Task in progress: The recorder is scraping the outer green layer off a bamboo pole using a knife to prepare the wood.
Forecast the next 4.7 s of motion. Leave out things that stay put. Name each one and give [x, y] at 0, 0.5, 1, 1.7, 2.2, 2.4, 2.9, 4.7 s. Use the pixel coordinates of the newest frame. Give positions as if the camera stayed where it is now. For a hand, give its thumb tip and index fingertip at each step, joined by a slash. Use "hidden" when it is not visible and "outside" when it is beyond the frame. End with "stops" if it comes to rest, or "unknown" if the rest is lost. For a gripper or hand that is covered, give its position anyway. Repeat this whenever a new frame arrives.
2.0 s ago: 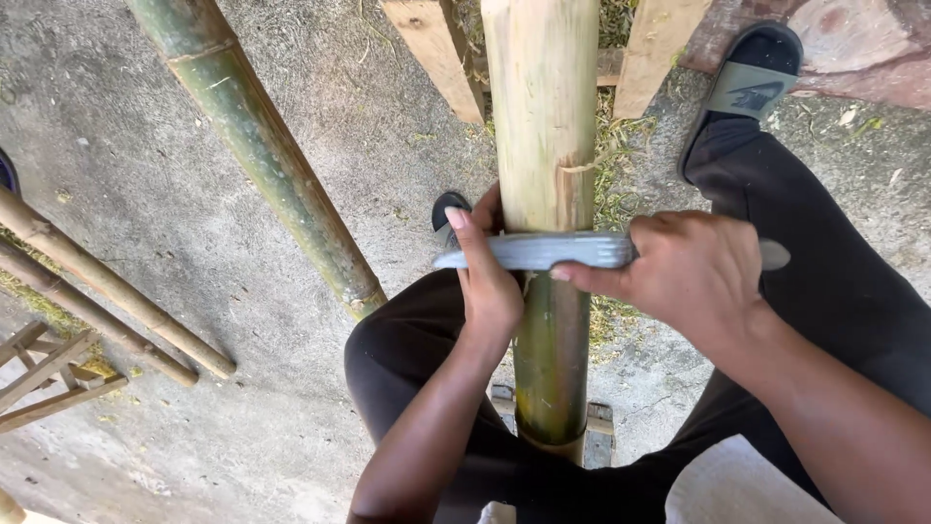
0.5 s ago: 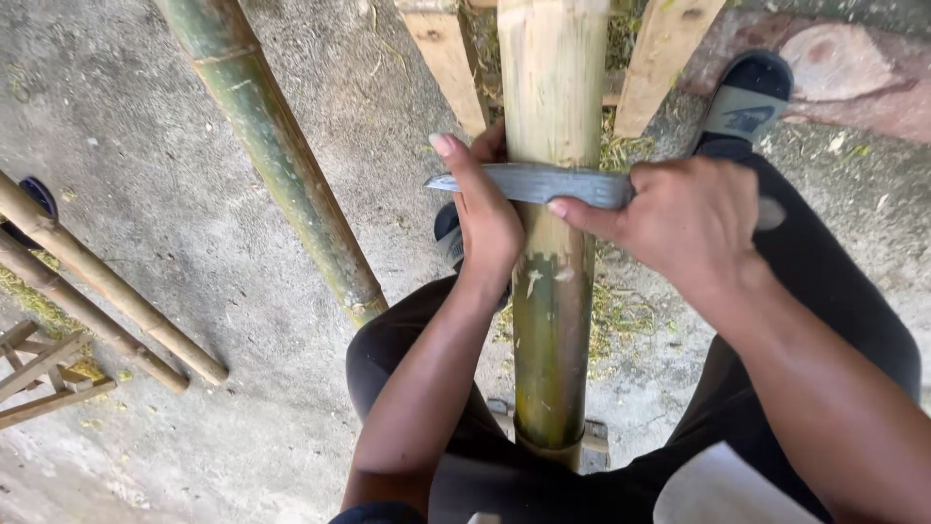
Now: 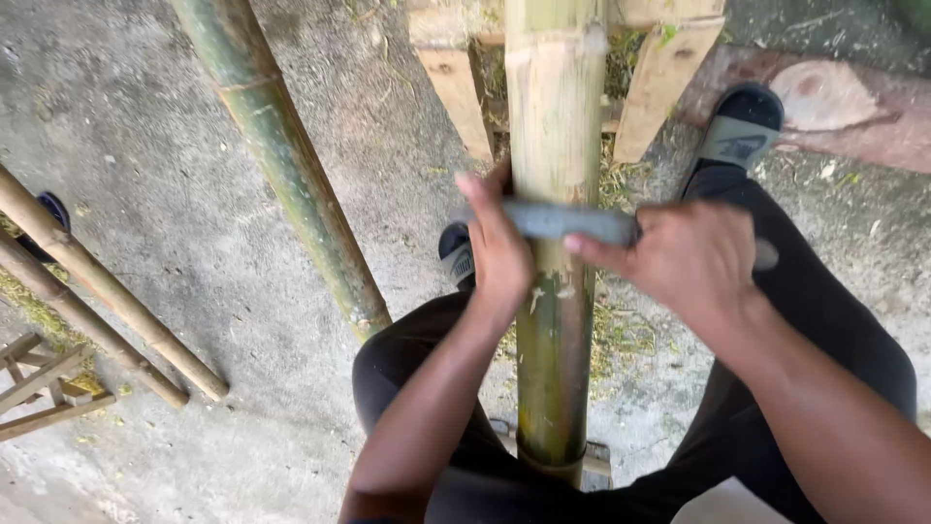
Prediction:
large knife with dark handle: [608, 229] [606, 224] [597, 202] [600, 202] [607, 225] [596, 195] [602, 214] hidden
thick, partly scraped bamboo pole: [554, 138] [554, 138] [554, 138] [554, 138] [554, 138] [554, 138] [554, 138] [557, 104]
left hand: [465, 182]/[500, 163] [465, 181]/[499, 165] [449, 148]/[497, 131] [466, 146]/[501, 131] [467, 176]/[510, 151] [454, 138]/[509, 120] [452, 171]/[504, 146] [585, 366]/[510, 294]
right hand: [576, 251]/[660, 268] [575, 250]/[653, 267] [567, 223]/[646, 247] [565, 229]/[645, 242] [569, 253]/[650, 266] [560, 222]/[643, 239] [564, 242]/[647, 255] unknown

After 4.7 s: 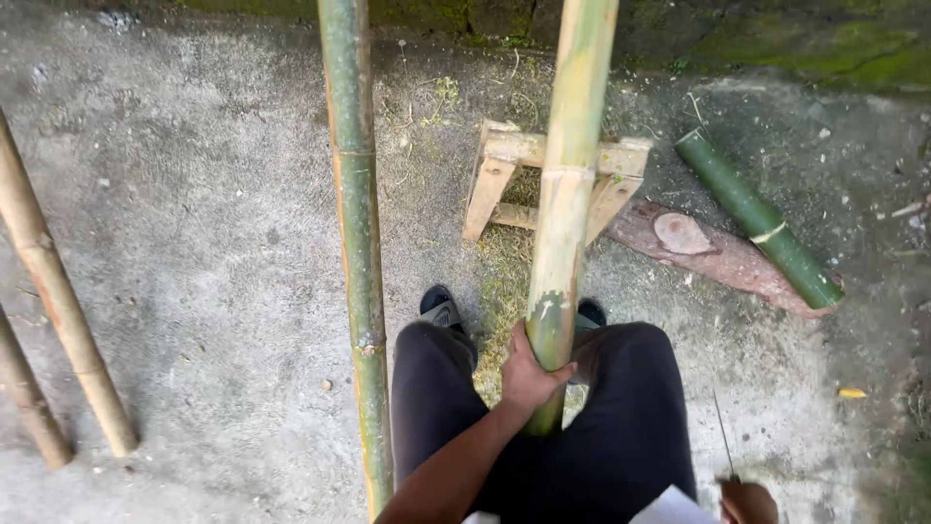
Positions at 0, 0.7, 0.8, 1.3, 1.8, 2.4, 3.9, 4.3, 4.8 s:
large knife with dark handle: hidden [640, 257] [636, 255] [626, 278] [611, 303] [618, 302] [623, 284] [620, 238] [626, 309]
thick, partly scraped bamboo pole: [566, 196] [585, 188] [585, 185] [574, 177] [575, 195] stops
left hand: [573, 372]/[518, 321] [602, 366]/[545, 315] [602, 365]/[543, 314] [591, 357]/[537, 308] [582, 299]/[560, 262] [591, 258]/[557, 235] [600, 238]/[576, 225] [595, 187]/[575, 163] [602, 264]/[581, 225]

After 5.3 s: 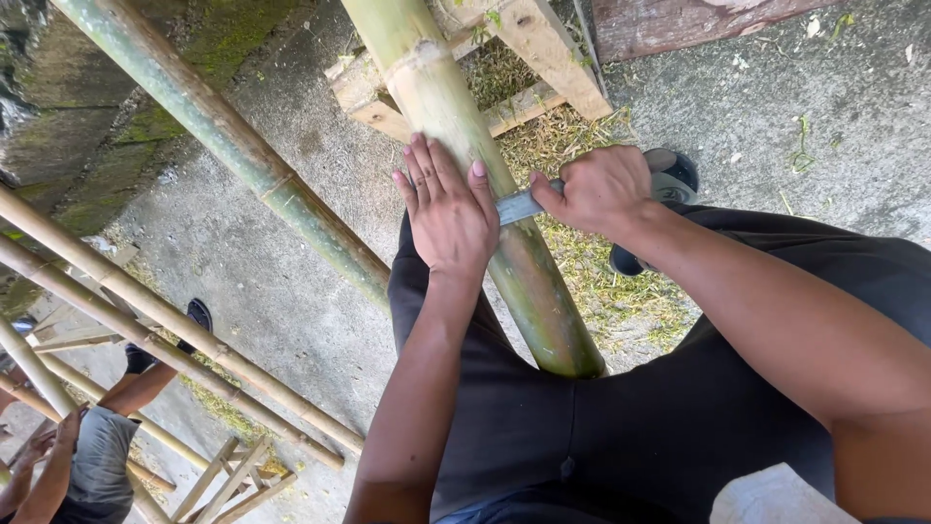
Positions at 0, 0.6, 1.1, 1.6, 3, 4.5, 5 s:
large knife with dark handle: [547, 195] [526, 145] [546, 180] [546, 198] [557, 203] [544, 190] [539, 170]
left hand: [475, 165]/[428, 143] [450, 107]/[403, 85] [471, 146]/[422, 118] [479, 166]/[430, 150] [491, 176]/[437, 151] [484, 156]/[426, 135] [474, 130]/[421, 118]
right hand: [534, 178]/[585, 205] [511, 130]/[564, 159] [530, 162]/[581, 192] [533, 183]/[582, 210] [544, 188]/[590, 214] [532, 173]/[576, 202] [527, 155]/[575, 186]

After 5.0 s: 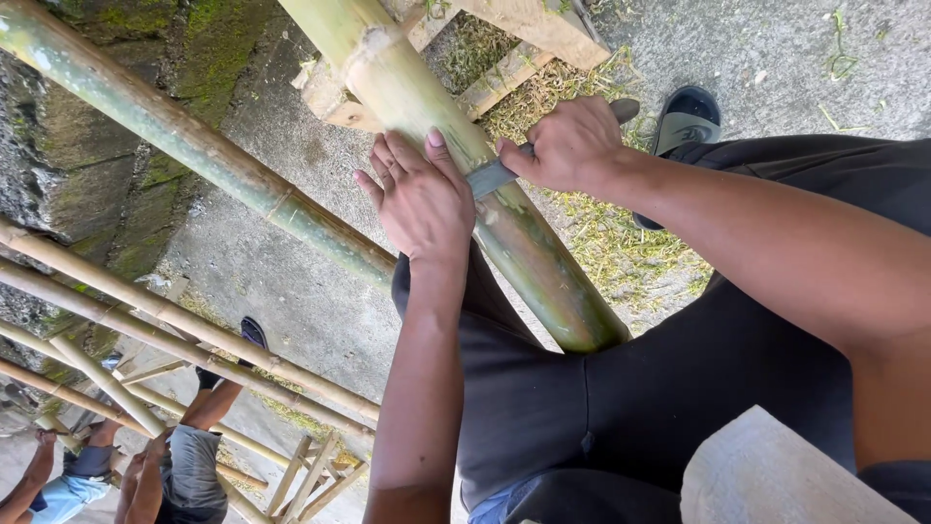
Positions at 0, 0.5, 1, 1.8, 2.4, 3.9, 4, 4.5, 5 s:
large knife with dark handle: [515, 160] [479, 112] [524, 175] [507, 139] [505, 132] [499, 131] [489, 118] [536, 187] [505, 162]
left hand: [433, 135]/[383, 133] [388, 74]/[334, 75] [446, 147]/[392, 149] [426, 105]/[377, 113] [427, 97]/[382, 111] [421, 81]/[385, 108] [411, 61]/[386, 108] [468, 145]/[391, 135] [440, 124]/[379, 138]
right hand: [500, 147]/[559, 169] [463, 98]/[525, 120] [508, 162]/[569, 182] [493, 123]/[553, 142] [493, 115]/[550, 132] [486, 113]/[545, 139] [476, 99]/[535, 125] [522, 168]/[578, 193] [497, 148]/[552, 173]

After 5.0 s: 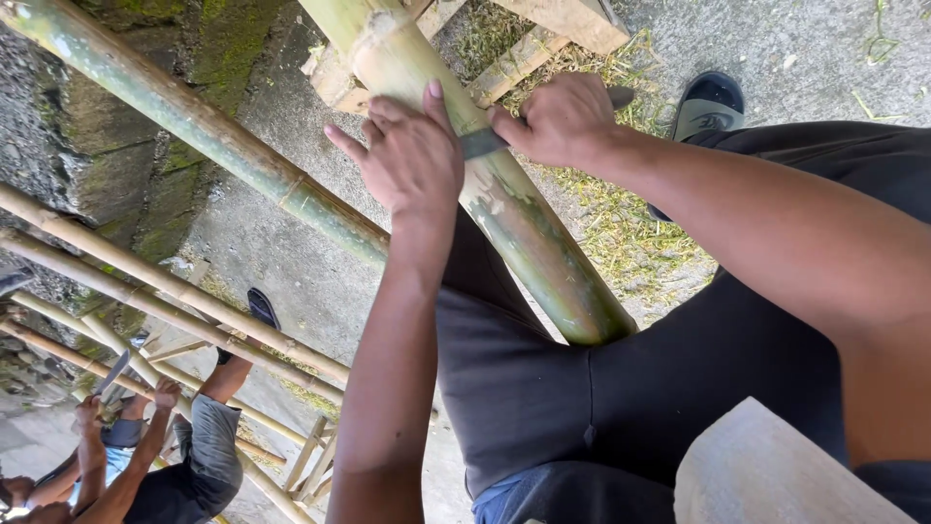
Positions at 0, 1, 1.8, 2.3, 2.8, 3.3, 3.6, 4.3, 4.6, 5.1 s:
large knife with dark handle: [503, 135] [490, 131] [492, 123] [491, 121] [499, 136] [467, 100] [543, 186] [498, 132] [438, 65] [653, 51]
left hand: [435, 93]/[374, 110] [419, 77]/[387, 118] [415, 78]/[366, 105] [418, 75]/[366, 98] [425, 89]/[385, 118] [376, 56]/[324, 72] [467, 163]/[408, 163] [412, 99]/[401, 140] [313, 40]/[285, 45] [587, 226]/[540, 222]
right hand: [496, 121]/[553, 149] [480, 112]/[540, 141] [481, 106]/[543, 133] [485, 101]/[542, 131] [492, 118]/[551, 146] [455, 80]/[516, 101] [520, 167]/[580, 185] [481, 121]/[546, 134] [433, 38]/[490, 63] [622, 38]/[627, 39]

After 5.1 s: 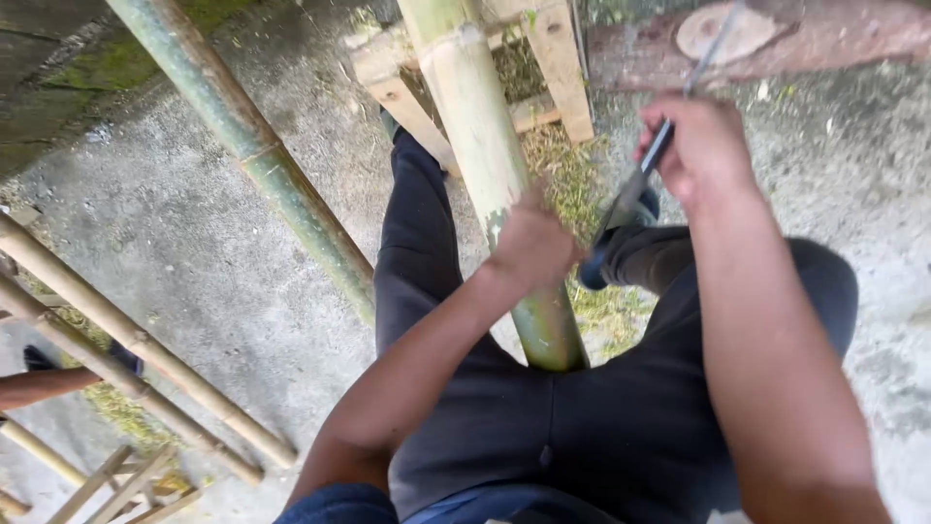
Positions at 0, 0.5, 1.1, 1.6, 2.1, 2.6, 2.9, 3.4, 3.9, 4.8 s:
large knife with dark handle: [671, 119] [661, 58] [602, 82] [603, 78] [643, 69] [636, 106] [645, 85] [654, 87] [674, 65] [614, 79]
thick, partly scraped bamboo pole: [473, 105] [473, 105] [473, 105] [473, 105] [473, 105] [473, 105] [457, 140] [457, 137] [445, 130] [468, 119]
left hand: [582, 246]/[537, 234] [616, 333]/[593, 332] [560, 144]/[529, 77] [604, 129]/[621, 69] [487, 188]/[428, 179] [443, 205]/[449, 211] [532, 223]/[445, 197] [518, 188]/[428, 147] [444, 239]/[518, 233] [512, 285]/[505, 259]
right hand: [651, 101]/[653, 103] [631, 103]/[646, 98] [595, 127]/[614, 111] [607, 124]/[622, 112] [619, 121]/[644, 114] [620, 125]/[629, 153] [625, 106]/[618, 121] [624, 97]/[626, 124] [653, 56]/[639, 75] [602, 86]/[595, 110]

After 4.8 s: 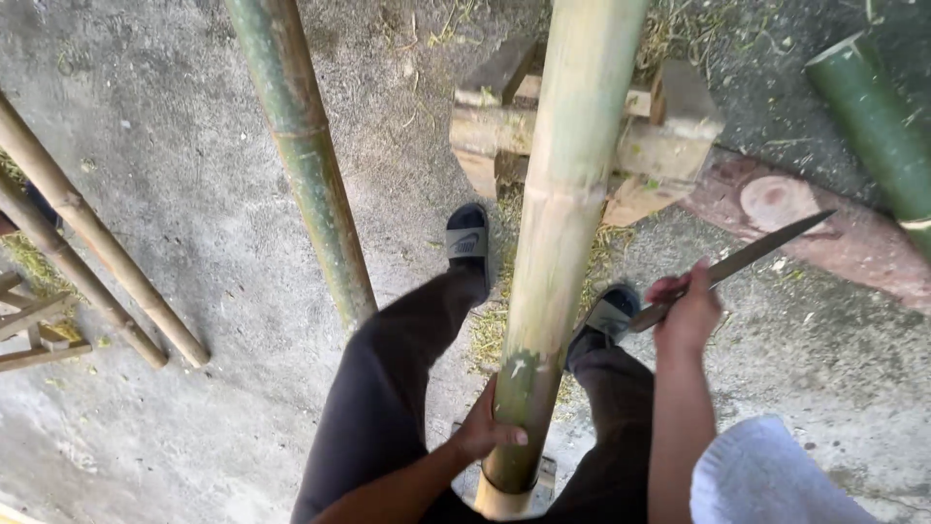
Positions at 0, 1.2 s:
large knife with dark handle: [727, 266] [635, 396]
thick, partly scraped bamboo pole: [561, 218] [589, 223]
left hand: [527, 432]/[522, 367] [501, 379]/[522, 395]
right hand: [711, 263]/[689, 280] [616, 396]/[610, 412]

